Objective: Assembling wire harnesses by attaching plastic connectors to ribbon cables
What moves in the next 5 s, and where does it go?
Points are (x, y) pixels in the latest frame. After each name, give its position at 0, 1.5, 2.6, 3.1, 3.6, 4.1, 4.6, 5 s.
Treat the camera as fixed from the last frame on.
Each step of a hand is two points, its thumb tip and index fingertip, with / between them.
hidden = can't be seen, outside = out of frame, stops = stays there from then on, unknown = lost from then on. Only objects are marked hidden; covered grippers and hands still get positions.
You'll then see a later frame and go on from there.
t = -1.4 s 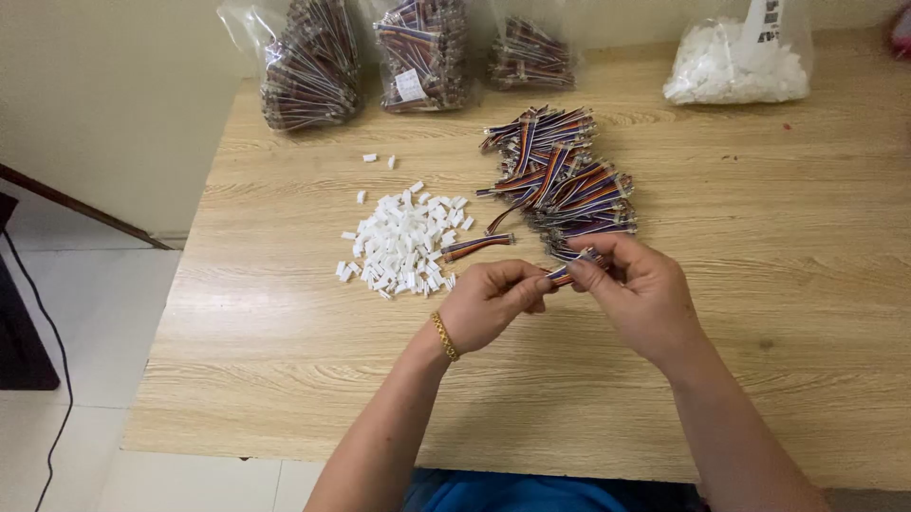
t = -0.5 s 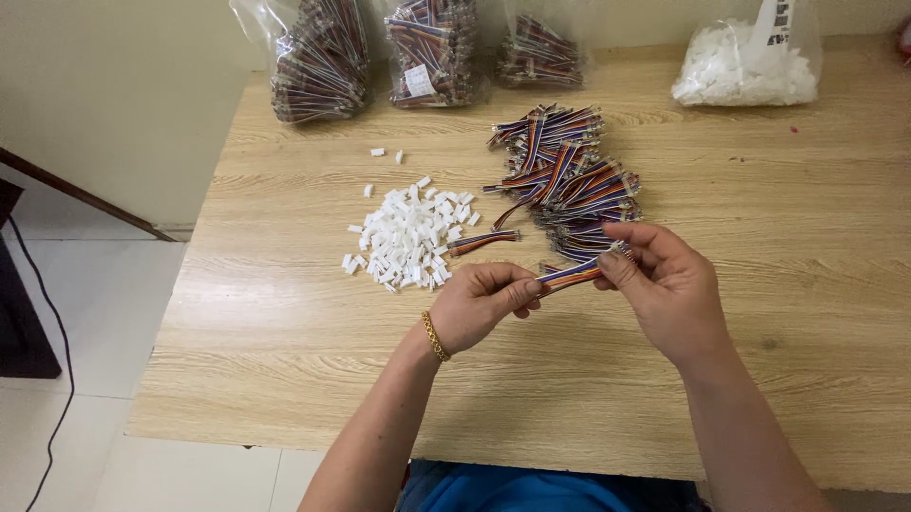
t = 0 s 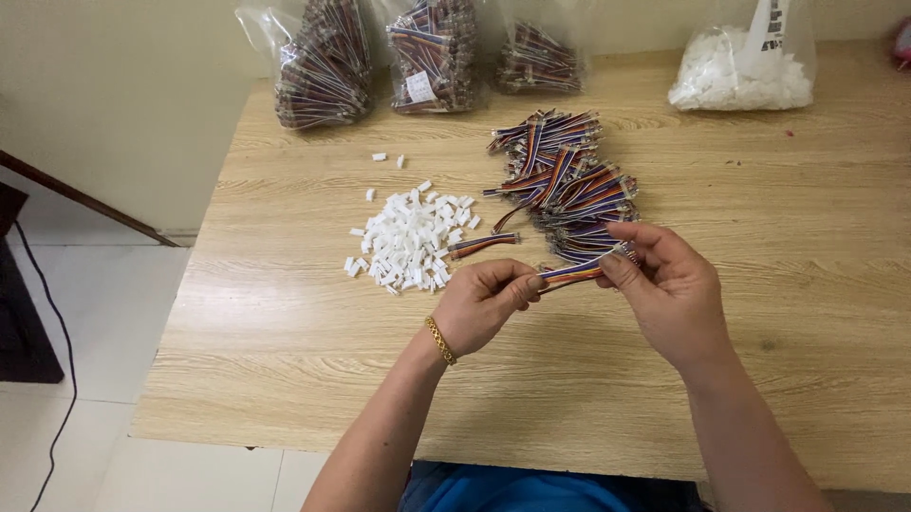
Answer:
multicolored ribbon cable: (572, 274) (559, 294) (575, 293) (580, 285) (581, 281) (583, 282) (582, 286) (574, 291)
left hand: (539, 279)/(544, 283) (527, 288)/(527, 298) (560, 295)/(566, 299) (565, 287)/(563, 299) (559, 288)/(565, 293) (563, 289)/(563, 301) (555, 290)/(557, 302) (548, 293)/(545, 301)
right hand: (609, 258)/(615, 227) (593, 294)/(592, 303) (596, 289)/(601, 309) (597, 276)/(604, 297) (590, 295)/(623, 313) (599, 287)/(605, 313) (610, 271)/(614, 297) (604, 285)/(597, 284)

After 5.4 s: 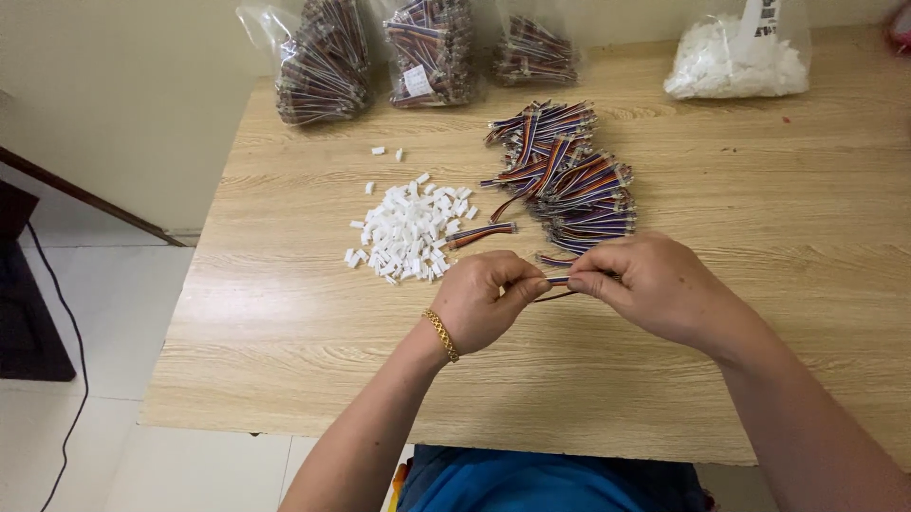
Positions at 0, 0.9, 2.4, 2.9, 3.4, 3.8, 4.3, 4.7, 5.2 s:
multicolored ribbon cable: (558, 286) (586, 290) (569, 329) (567, 320) (559, 323) (558, 337) (554, 340) (543, 329) (533, 296)
left hand: (545, 281)/(546, 284) (580, 290)/(575, 287) (557, 318)/(558, 318) (545, 312)/(552, 311) (537, 315)/(545, 318) (547, 325)/(546, 328) (545, 335)/(543, 336) (527, 325)/(527, 316) (469, 267)/(462, 266)
right hand: (573, 281)/(575, 285) (591, 281)/(591, 287) (574, 332)/(577, 338) (567, 321)/(571, 329) (560, 323)/(564, 331) (561, 338)/(564, 346) (559, 338)/(562, 343) (550, 329)/(554, 340) (530, 296)/(534, 303)

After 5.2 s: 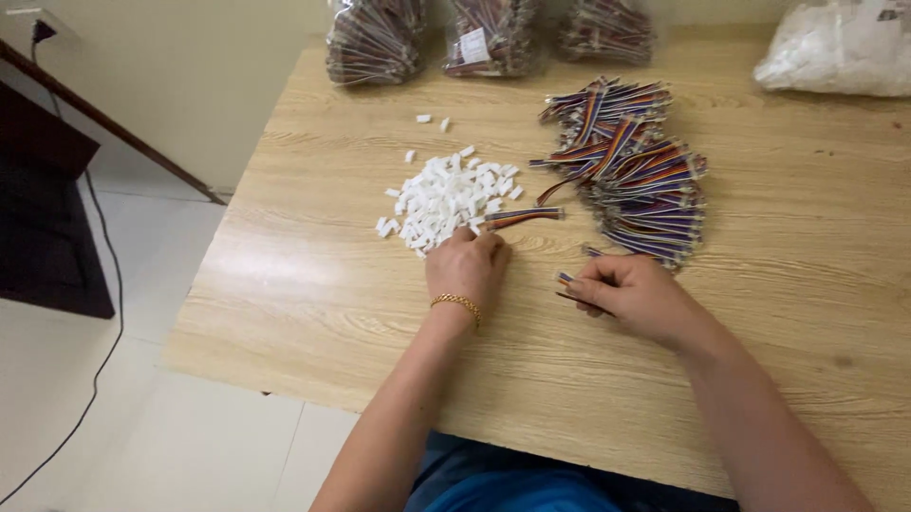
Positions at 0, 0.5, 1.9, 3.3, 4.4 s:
multicolored ribbon cable: (574, 289) (598, 290) (601, 293) (582, 287) (594, 293)
left hand: (505, 251)/(498, 249) (553, 263)/(559, 254) (565, 279)/(580, 263) (554, 278)/(563, 263) (559, 284)/(570, 268)
right hand: (570, 288)/(573, 296) (588, 286)/(593, 299) (606, 294)/(612, 307) (585, 292)/(593, 292) (598, 297)/(601, 304)

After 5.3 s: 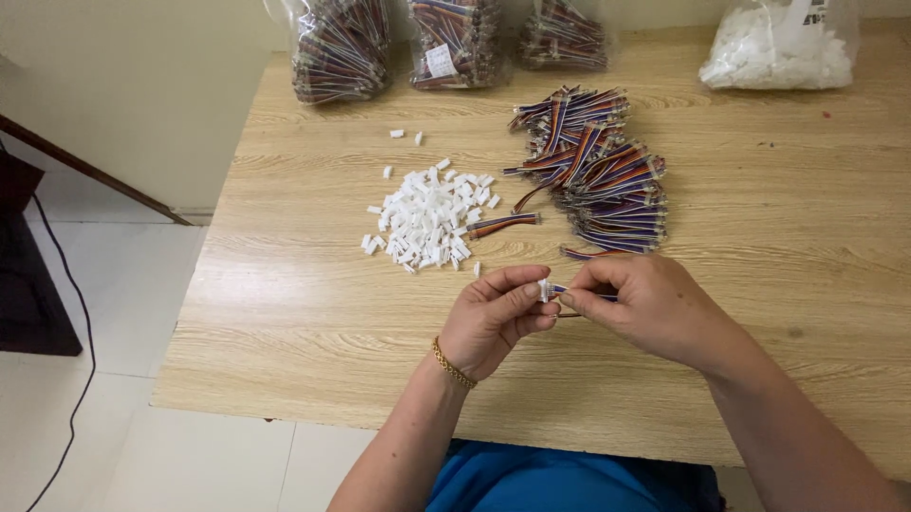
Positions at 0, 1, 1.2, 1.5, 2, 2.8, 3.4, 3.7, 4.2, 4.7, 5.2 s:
white plastic connector: (542, 290) (546, 289) (546, 291) (552, 290) stops
left hand: (537, 290)/(545, 274) (544, 293)/(546, 275) (547, 295)/(549, 277) (549, 295)/(552, 277) (548, 298)/(551, 283) (554, 301)/(555, 284) (556, 303)/(558, 286) (559, 305)/(560, 285) (560, 310)/(563, 292) (561, 308)/(563, 291) (555, 303)/(559, 288)
right hand: (572, 298)/(574, 303) (571, 298)/(579, 304) (576, 300)/(581, 308) (579, 302)/(587, 308) (581, 296)/(587, 304) (581, 299)/(593, 309) (582, 297)/(592, 310) (584, 295)/(595, 314) (586, 301)/(597, 310) (583, 302)/(597, 313) (576, 298)/(585, 317)

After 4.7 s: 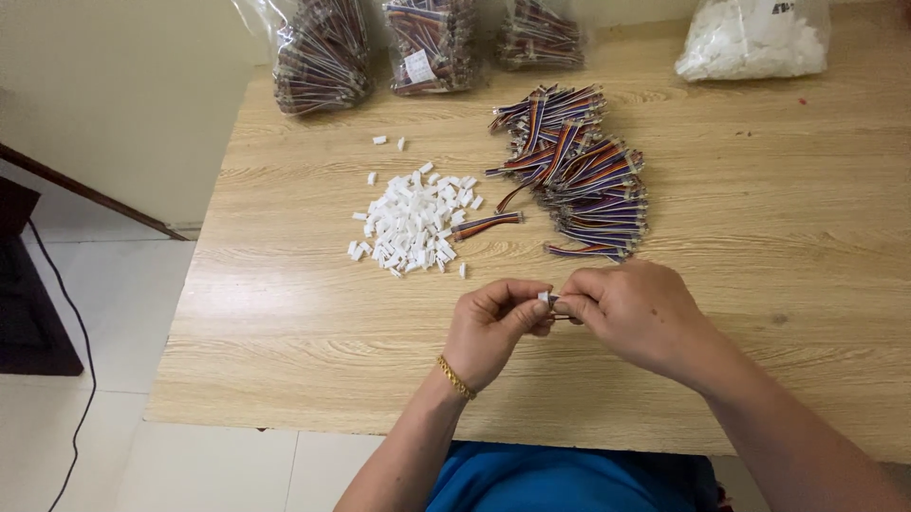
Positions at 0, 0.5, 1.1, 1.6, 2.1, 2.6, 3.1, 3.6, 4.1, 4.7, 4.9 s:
multicolored ribbon cable: (558, 306) (555, 302) (563, 311) (561, 329) (556, 320) (555, 317) (570, 328) (563, 299) (556, 306) (557, 320) (561, 323)
white plastic connector: (544, 296) (538, 292) (540, 299) (540, 316) (539, 305) (535, 304) (552, 308) (530, 287) (539, 295) (545, 313) (549, 314)
left hand: (544, 304)/(546, 288) (538, 299)/(542, 285) (538, 306)/(542, 289) (540, 324)/(542, 302) (538, 311)/(540, 294) (535, 311)/(537, 292) (552, 315)/(552, 296) (527, 293)/(530, 274) (538, 299)/(538, 281) (548, 318)/(547, 299) (551, 319)/(550, 300)
right hand: (564, 297)/(578, 307) (556, 293)/(567, 312) (559, 312)/(564, 317) (569, 330)/(568, 332) (564, 320)/(574, 325) (559, 320)/(561, 331) (575, 327)/(582, 337) (561, 312)/(559, 298) (564, 313)/(562, 313) (565, 315)/(574, 324) (569, 321)/(573, 329)

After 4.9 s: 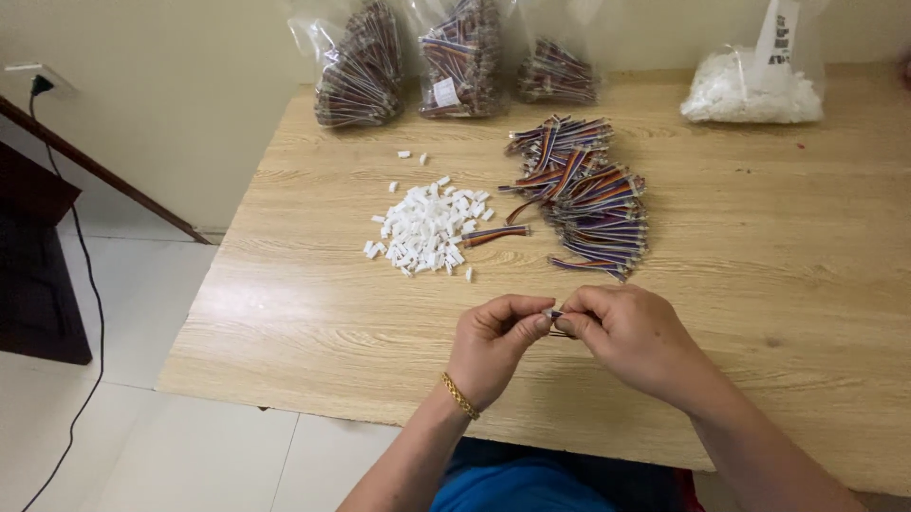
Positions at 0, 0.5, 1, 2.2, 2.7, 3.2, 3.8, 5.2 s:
multicolored ribbon cable: (559, 321) (546, 314) (537, 307) (547, 316) (549, 311) (544, 305) (539, 304) (549, 307)
white plastic connector: (548, 313) (534, 307) (525, 302) (539, 310) (531, 305) (522, 293) (518, 294) (531, 302)
left hand: (550, 318)/(550, 300) (533, 312)/(535, 297) (525, 306)/(528, 292) (539, 316)/(539, 302) (529, 305)/(535, 291) (517, 295)/(526, 283) (515, 299)/(519, 284) (531, 306)/(534, 291)
right hand: (566, 318)/(570, 327) (552, 310)/(553, 324) (543, 304)/(549, 315) (556, 312)/(561, 324) (551, 312)/(555, 323) (556, 312)/(545, 307) (547, 304)/(545, 305) (546, 303)/(551, 315)

